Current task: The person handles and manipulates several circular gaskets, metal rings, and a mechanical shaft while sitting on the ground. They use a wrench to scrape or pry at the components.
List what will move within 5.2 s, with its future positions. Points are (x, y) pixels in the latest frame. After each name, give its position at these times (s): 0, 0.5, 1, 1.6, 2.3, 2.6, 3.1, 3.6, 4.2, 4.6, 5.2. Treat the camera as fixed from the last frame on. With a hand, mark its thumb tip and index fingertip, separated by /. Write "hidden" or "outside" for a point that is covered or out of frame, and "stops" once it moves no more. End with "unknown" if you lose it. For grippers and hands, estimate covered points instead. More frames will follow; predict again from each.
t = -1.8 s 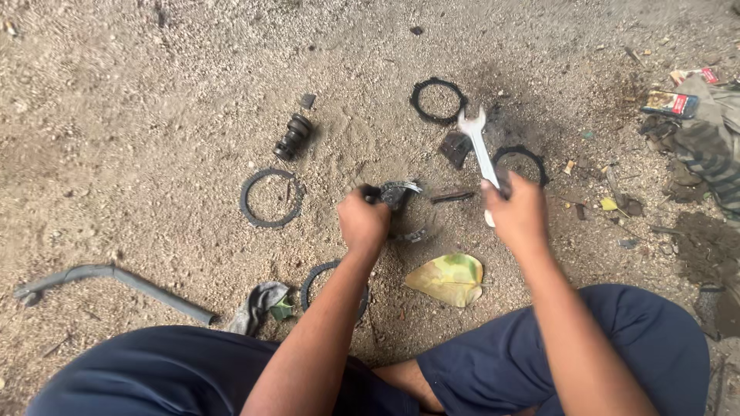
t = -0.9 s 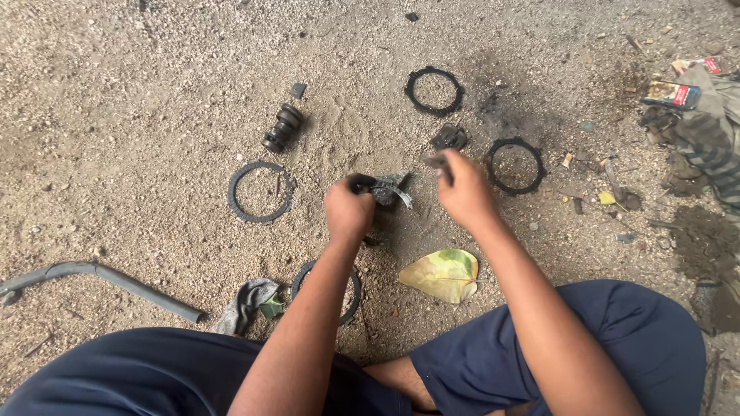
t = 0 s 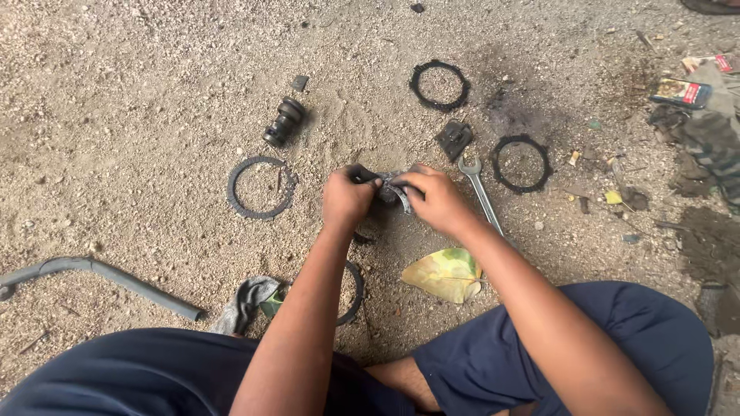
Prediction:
short dark metal rod: (410, 187) (407, 176) (405, 175) (404, 173) (407, 180) (408, 187) (404, 180) (406, 188) (404, 182) (412, 187) (408, 178)

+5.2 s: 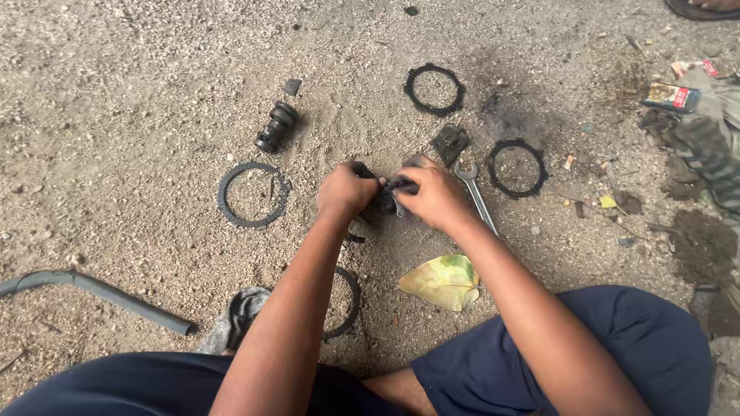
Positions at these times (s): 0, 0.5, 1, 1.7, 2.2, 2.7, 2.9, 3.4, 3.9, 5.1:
broken gray metal ring: (390, 187) (390, 192) (392, 189) (391, 190) (390, 188) (395, 189) (391, 189) (392, 188) (393, 188) (411, 159)
short dark metal rod: (406, 186) (408, 198) (409, 195) (406, 197) (406, 193) (413, 203) (407, 191) (404, 191) (406, 208) hidden
left hand: (384, 182)/(369, 181) (384, 183)/(364, 179) (387, 182)/(371, 177) (387, 183)/(372, 178) (386, 182)/(369, 175) (390, 182)/(374, 175) (384, 182)/(370, 170) (388, 181)/(372, 173) (388, 180)/(369, 170) (400, 151)/(386, 154)
right hand: (399, 195)/(398, 186) (401, 207)/(399, 190) (403, 204)/(401, 195) (402, 202)/(398, 193) (402, 202)/(402, 189) (407, 206)/(407, 190) (400, 196)/(402, 182) (401, 195)/(399, 183) (404, 216)/(403, 202) (437, 175)/(440, 159)

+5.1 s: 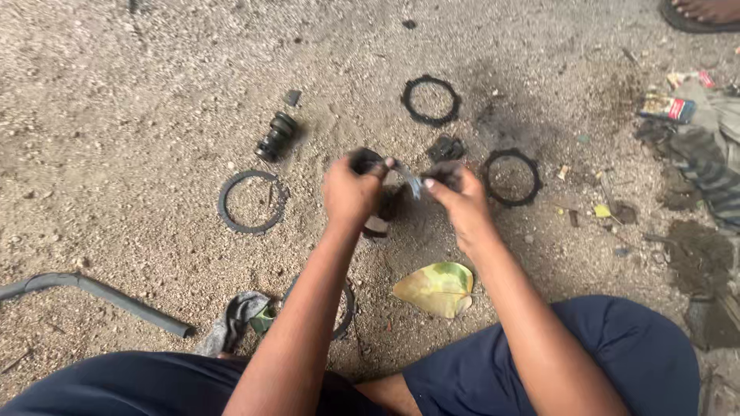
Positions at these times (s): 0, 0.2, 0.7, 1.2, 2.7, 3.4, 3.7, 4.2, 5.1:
broken gray metal ring: (402, 170) (397, 170) (406, 175) (418, 181) (411, 184) (410, 186) (410, 187) (404, 184) (393, 164)
left hand: (391, 162)/(378, 165) (386, 162)/(373, 166) (397, 167)/(385, 174) (412, 175)/(398, 184) (403, 180)/(394, 189) (402, 179)/(394, 189) (404, 179)/(398, 187) (395, 174)/(390, 182) (375, 155)/(372, 164)
right hand: (428, 185)/(432, 170) (422, 194)/(428, 179) (421, 193)/(425, 180) (429, 180)/(428, 194) (423, 191)/(420, 200) (419, 194)/(416, 205) (416, 192)/(411, 204) (417, 190)/(416, 208) (418, 192)/(412, 195)

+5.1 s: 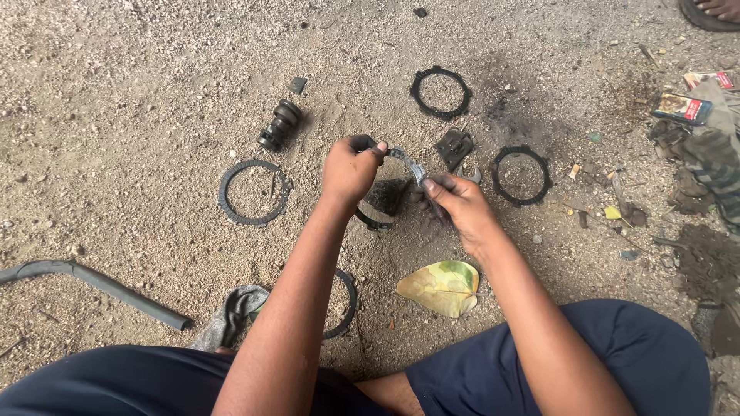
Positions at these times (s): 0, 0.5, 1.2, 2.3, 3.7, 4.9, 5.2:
short dark metal rod: hidden hidden (442, 229) (442, 205) (440, 230) hidden hidden
left hand: (383, 146)/(379, 155) (392, 151)/(389, 164) (390, 160)/(385, 164) (375, 144)/(368, 149) (386, 162)/(381, 173) (384, 152)/(378, 161) (387, 149)/(385, 162)
right hand: (426, 186)/(420, 189) (429, 188)/(426, 190) (422, 200)/(421, 201) (437, 183)/(430, 185) (418, 197)/(412, 201) (418, 192)/(423, 193) (423, 186)/(425, 184)

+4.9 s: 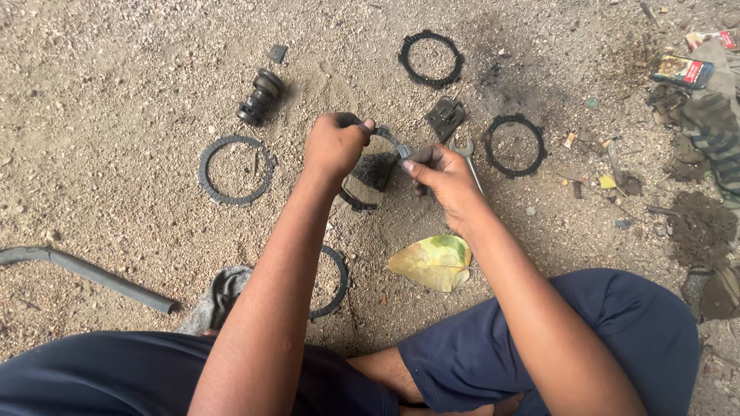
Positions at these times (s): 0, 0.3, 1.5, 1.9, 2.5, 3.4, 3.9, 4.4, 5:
broken gray metal ring: (385, 133) (387, 133) (412, 156) (407, 157) (435, 186) (400, 161) (405, 156) (400, 156) (413, 164)
left hand: (370, 123)/(365, 133) (373, 119)/(372, 134) (403, 148)/(398, 164) (393, 150)/(392, 160) (421, 179)/(425, 177) (386, 150)/(385, 153) (397, 152)/(395, 162) (385, 140)/(389, 148) (401, 150)/(403, 168)
right hand: (408, 165)/(413, 165) (413, 158)/(414, 157) (423, 157)/(422, 175) (422, 155)/(418, 170) (446, 134)/(437, 150) (408, 163)/(412, 161) (411, 160)/(419, 174) (413, 163)/(414, 171) (412, 171)/(413, 179)

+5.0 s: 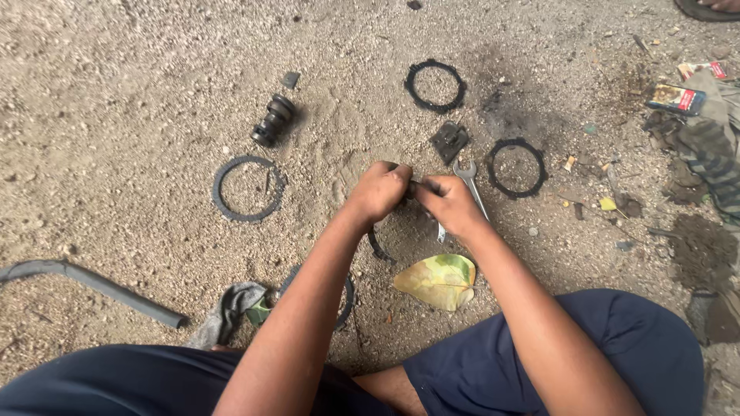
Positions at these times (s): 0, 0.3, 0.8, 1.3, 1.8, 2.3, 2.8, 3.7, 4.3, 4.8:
broken gray metal ring: (415, 184) (419, 182) (412, 168) (410, 172) (412, 174) (410, 176) (400, 179) (401, 169) stops
left hand: (404, 171)/(405, 188) (410, 172)/(409, 183) (401, 157)/(402, 174) (399, 158)/(395, 177) (403, 160)/(399, 177) (406, 168)/(399, 186) (397, 167)/(399, 185) (383, 153)/(384, 167) (396, 162)/(395, 175) (392, 151)/(390, 174)
right hand: (414, 190)/(415, 199) (422, 183)/(414, 181) (425, 170)/(420, 176) (422, 174)/(415, 176) (419, 176)/(414, 182) (415, 175)/(424, 192) (410, 177)/(423, 173) (426, 168)/(426, 168) (415, 181)/(414, 172) (410, 179)/(406, 185)

